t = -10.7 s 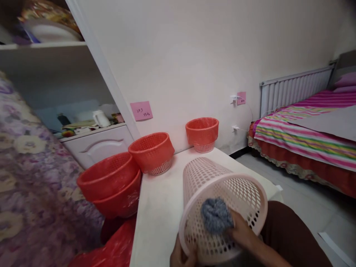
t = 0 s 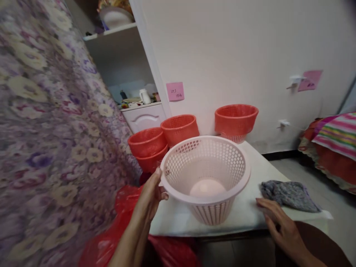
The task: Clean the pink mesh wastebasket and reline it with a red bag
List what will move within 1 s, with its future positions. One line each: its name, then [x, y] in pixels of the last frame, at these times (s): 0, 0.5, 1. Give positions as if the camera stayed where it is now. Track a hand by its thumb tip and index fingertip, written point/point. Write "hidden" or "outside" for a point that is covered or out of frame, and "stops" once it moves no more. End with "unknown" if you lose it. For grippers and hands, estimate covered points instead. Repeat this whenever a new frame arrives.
red plastic bag: [175, 252] [175, 252] [170, 262]
right hand: [266, 218]/[259, 205] [244, 239]/[238, 239] [245, 239]/[239, 238]

